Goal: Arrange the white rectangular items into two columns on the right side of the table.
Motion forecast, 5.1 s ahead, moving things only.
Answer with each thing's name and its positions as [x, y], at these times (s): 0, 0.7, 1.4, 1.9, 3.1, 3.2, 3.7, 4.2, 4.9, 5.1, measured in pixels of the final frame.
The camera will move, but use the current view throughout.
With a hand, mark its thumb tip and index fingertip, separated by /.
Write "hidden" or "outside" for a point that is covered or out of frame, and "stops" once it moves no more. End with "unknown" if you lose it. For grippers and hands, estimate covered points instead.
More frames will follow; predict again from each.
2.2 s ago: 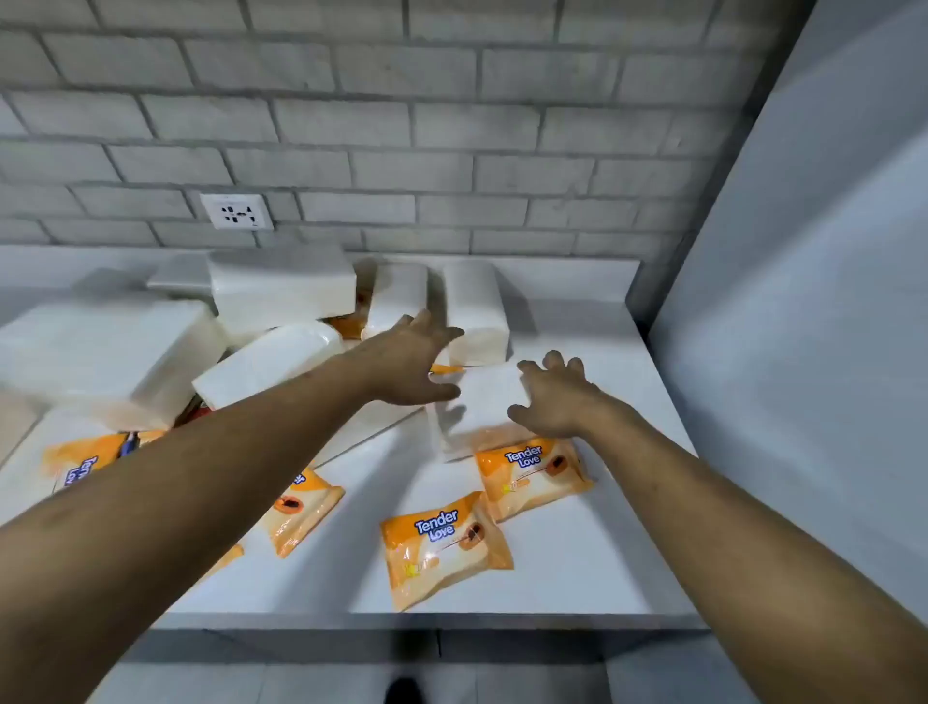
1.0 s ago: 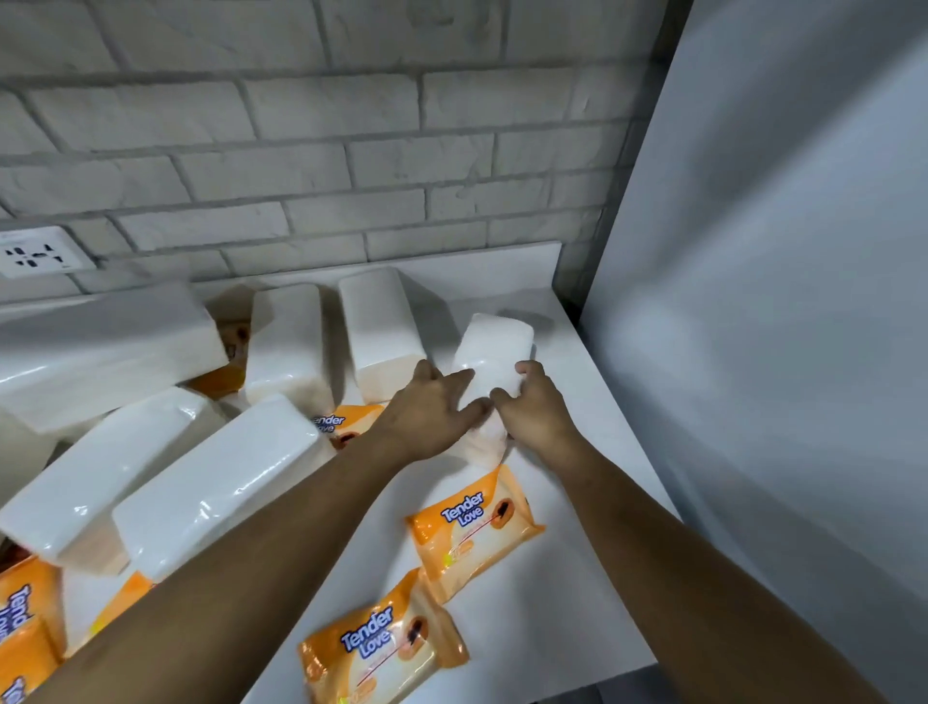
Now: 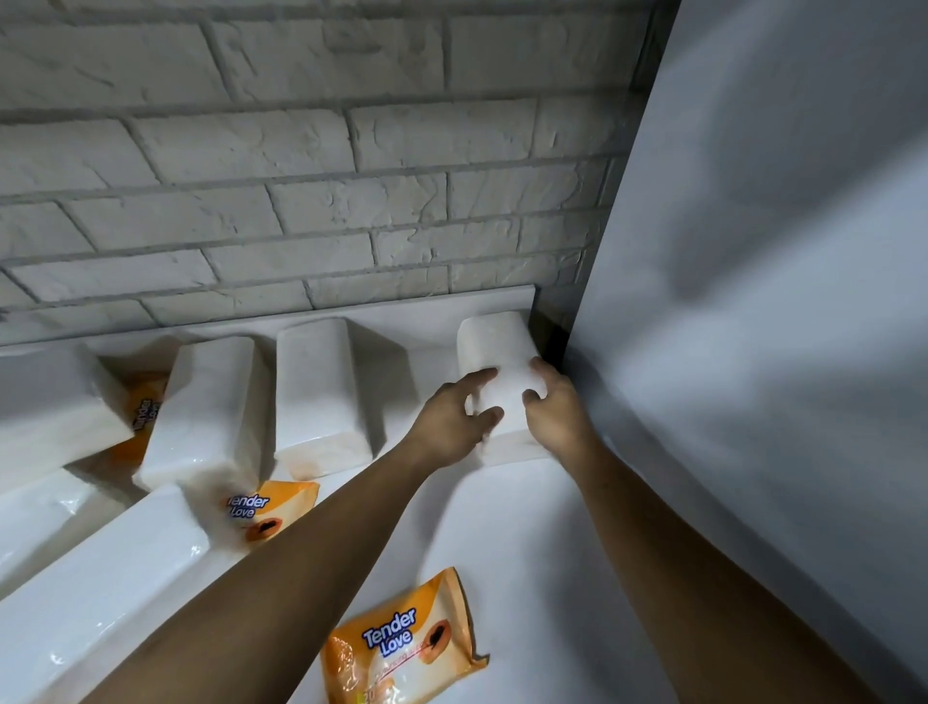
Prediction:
white wrapped tissue pack: [502, 382] [511, 363] [505, 361] [515, 354] stops
white wrapped tissue pack: [319, 396] [319, 396] [319, 396] [329, 398] [399, 458] [410, 473] [465, 519] [533, 529] [552, 503] [552, 496]
left hand: [504, 407]/[499, 368] [512, 385]/[508, 347] [464, 357]/[446, 325] [306, 356]/[288, 326] [360, 496]/[364, 480] [374, 510]/[376, 495] [439, 559]/[419, 498] [510, 560]/[489, 500] [535, 522]/[512, 468] [532, 513]/[510, 462]
right hand: [531, 392]/[531, 362] [537, 371]/[538, 344] [515, 348]/[529, 315] [374, 362]/[398, 329] [435, 485]/[448, 438] [447, 499]/[459, 449] [515, 561]/[519, 501] [593, 576]/[590, 509] [608, 537]/[606, 479] [606, 527]/[605, 473]

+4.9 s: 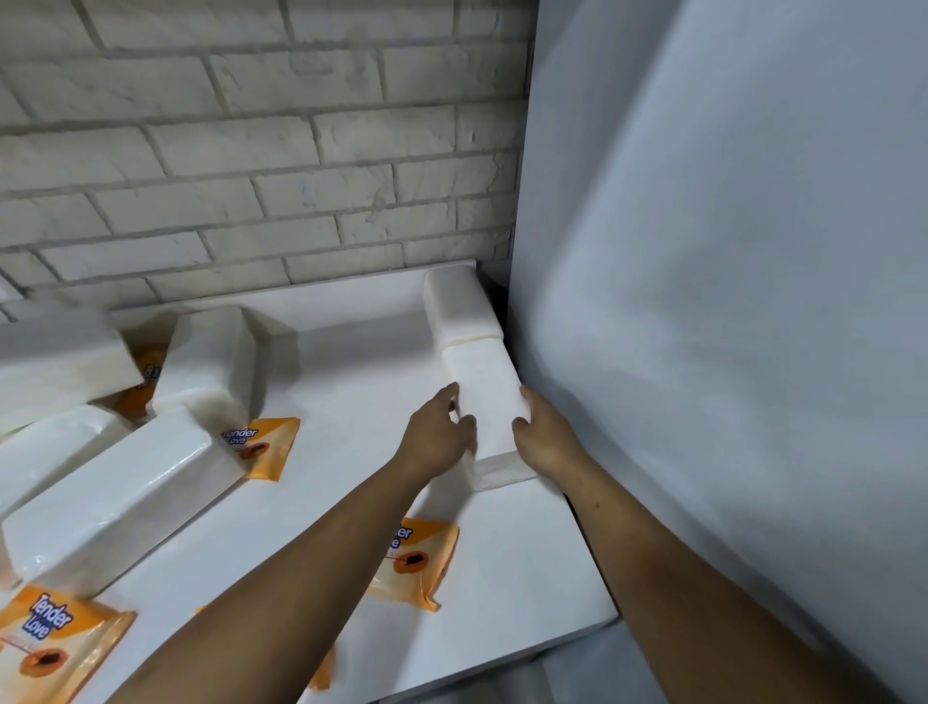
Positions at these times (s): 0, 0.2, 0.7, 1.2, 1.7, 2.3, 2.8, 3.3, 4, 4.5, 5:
white wrapped tissue pack: [122, 505] [122, 505] [122, 505] [122, 505] [122, 505] [137, 493] [162, 481] [281, 460] [497, 538] [533, 540] [529, 522]
left hand: [469, 415]/[453, 384] [467, 410]/[452, 380] [465, 406]/[453, 375] [386, 394]/[371, 366] [137, 447]/[129, 411] [83, 470]/[95, 459] [103, 453]/[112, 444] [217, 449]/[224, 444] [468, 552]/[440, 538] [524, 560]/[491, 538] [521, 536]/[495, 518]
right hand: [524, 421]/[525, 385] [523, 415]/[525, 382] [520, 411]/[524, 379] [442, 381]/[454, 345] [254, 420]/[281, 382] [181, 469]/[191, 497] [156, 477]/[180, 480] [282, 441]/[287, 455] [512, 526]/[505, 532] [562, 536]/[552, 538] [558, 506]/[557, 511]

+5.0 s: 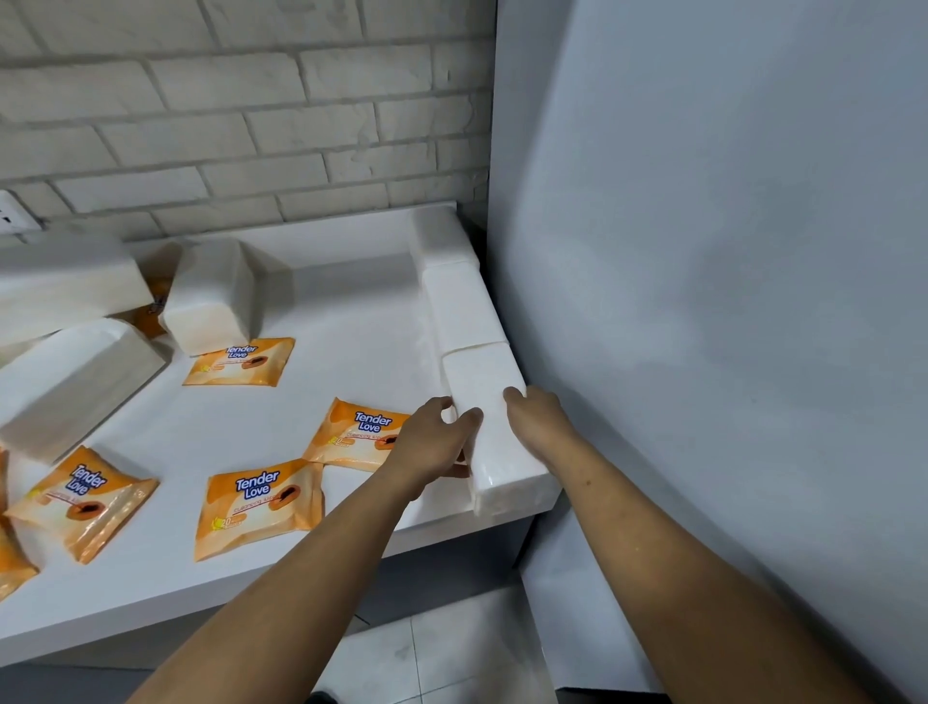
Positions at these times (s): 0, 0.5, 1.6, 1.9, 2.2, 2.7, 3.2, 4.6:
white wrapped tissue pack: [499, 428] [496, 424] [515, 410] stops
white wrapped tissue pack: [209, 296] [209, 296] [209, 296] [209, 296] [210, 288] [220, 288] [291, 270] [392, 257]
left hand: [478, 407]/[460, 402] [444, 399]/[442, 404] [202, 343]/[211, 339] [157, 313]/[158, 303] [165, 300]/[155, 282] [188, 290]/[197, 296] [264, 274]/[271, 283] [378, 262]/[361, 256]
right hand: [513, 390]/[515, 402] [517, 376]/[531, 360] [253, 350]/[257, 327] [208, 322]/[222, 303] [207, 288]/[237, 270] [228, 283]/[227, 290] [308, 272]/[306, 280] [449, 246]/[456, 234]

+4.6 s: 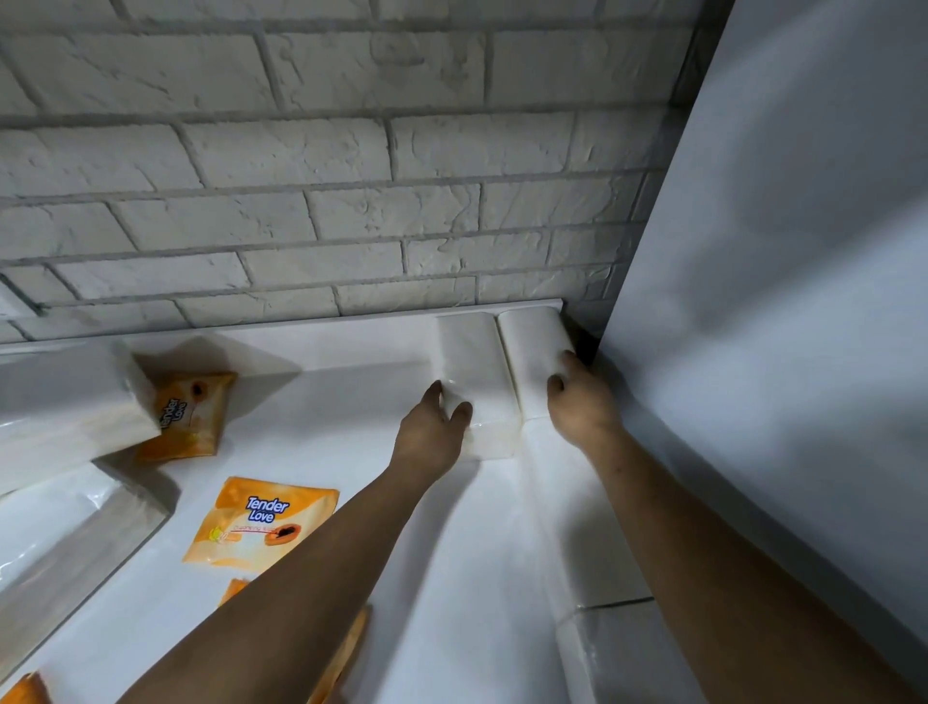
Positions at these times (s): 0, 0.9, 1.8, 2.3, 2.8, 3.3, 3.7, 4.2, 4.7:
white wrapped tissue pack: [65, 414] [65, 414] [60, 415] [73, 398] [226, 416] [419, 521] [468, 543] [493, 532] [499, 526]
left hand: [463, 400]/[437, 379] [119, 393]/[80, 344] outside outside/[7, 369] [154, 405]/[161, 371] [390, 534]/[370, 483] [452, 559]/[423, 507] [474, 543]/[436, 491] [480, 530]/[448, 482]
right hand: [559, 378]/[566, 356] [262, 363]/[283, 326] [61, 432]/[135, 403] outside/[75, 392] [189, 429]/[254, 369] [431, 530]/[454, 474] [485, 561]/[492, 530] [576, 511]/[581, 459] [574, 514]/[579, 462]

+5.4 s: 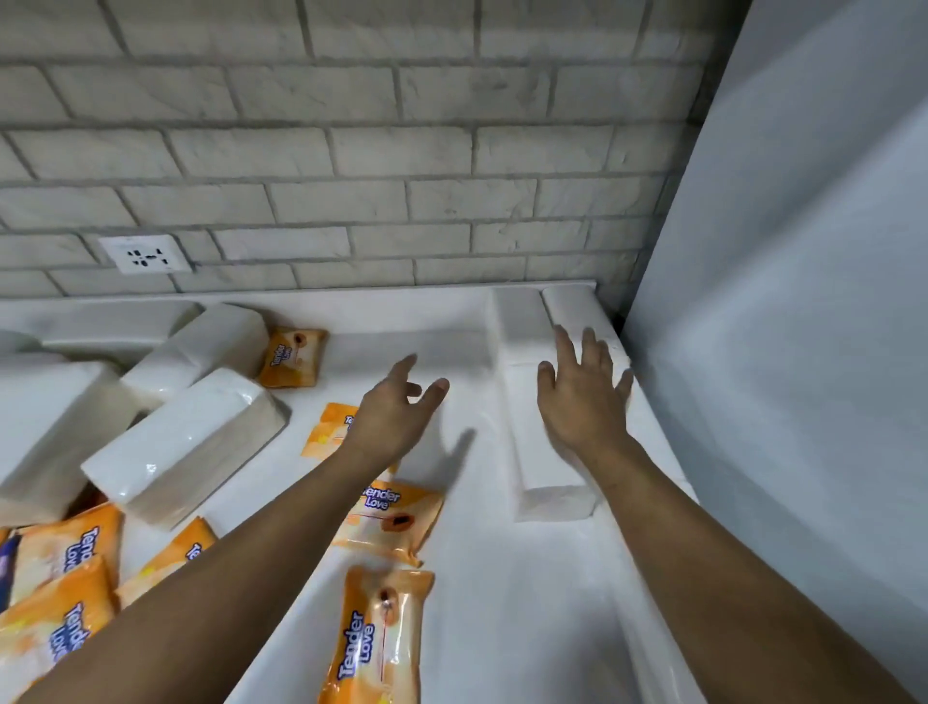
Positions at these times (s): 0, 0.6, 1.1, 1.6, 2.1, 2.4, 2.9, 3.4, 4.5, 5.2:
white wrapped tissue pack: [186, 444] [186, 444] [181, 445] [192, 422] [318, 390] [396, 427] [453, 523] [474, 610] [571, 599] [575, 586]
left hand: [446, 374]/[414, 351] [126, 430]/[85, 406] [107, 473]/[81, 463] [120, 435]/[74, 424] [237, 409]/[240, 417] [365, 445]/[337, 435] [447, 602]/[431, 526] outside/[436, 581] [581, 657]/[535, 578] [588, 634]/[544, 565]
right hand: [550, 365]/[563, 328] [254, 353]/[264, 317] [215, 403]/[252, 366] [230, 387]/[257, 354] [357, 365]/[382, 331] [424, 382]/[449, 347] [451, 476]/[484, 424] [468, 572]/[501, 506] [692, 579]/[716, 534] [690, 576]/[709, 530]

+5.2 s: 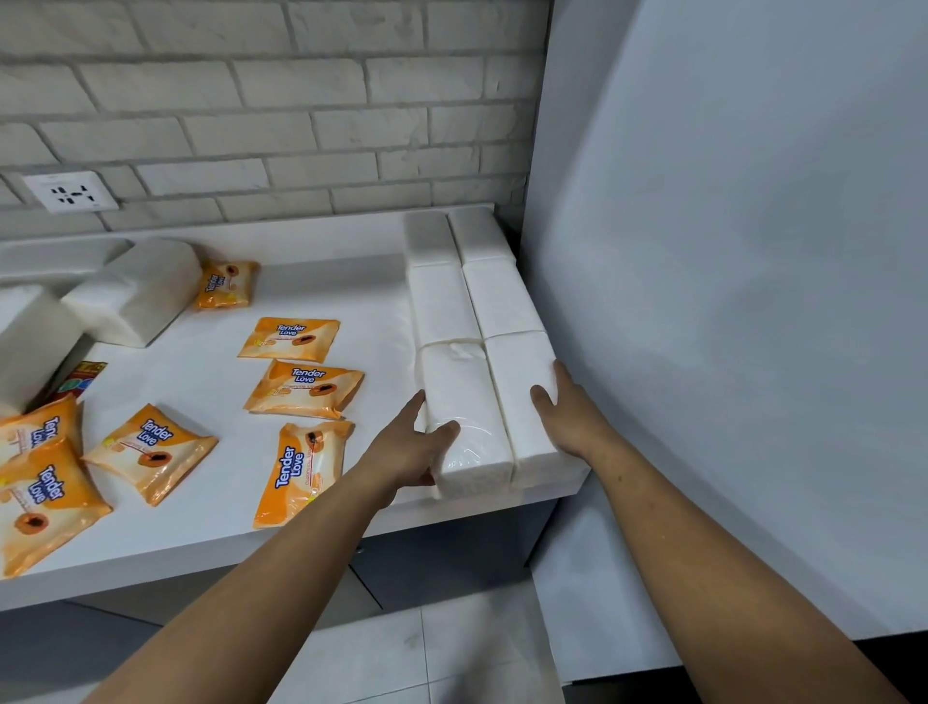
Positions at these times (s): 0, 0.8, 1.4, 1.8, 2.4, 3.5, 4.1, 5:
white wrapped tissue pack: [133, 290] [133, 290] [133, 290] [133, 290] [142, 289] [140, 275] [203, 241] [433, 218]
left hand: [458, 421]/[433, 391] [436, 395]/[396, 373] [252, 317]/[225, 300] [79, 271]/[59, 259] [73, 262]/[58, 248] [81, 237]/[93, 250] [142, 217]/[149, 209] [404, 194]/[409, 188]
right hand: [537, 383]/[559, 360] [535, 376]/[552, 340] [371, 308]/[380, 269] [210, 280]/[226, 246] [131, 274]/[169, 267] [115, 257]/[127, 244] [168, 216]/[200, 206] [441, 196]/[438, 183]

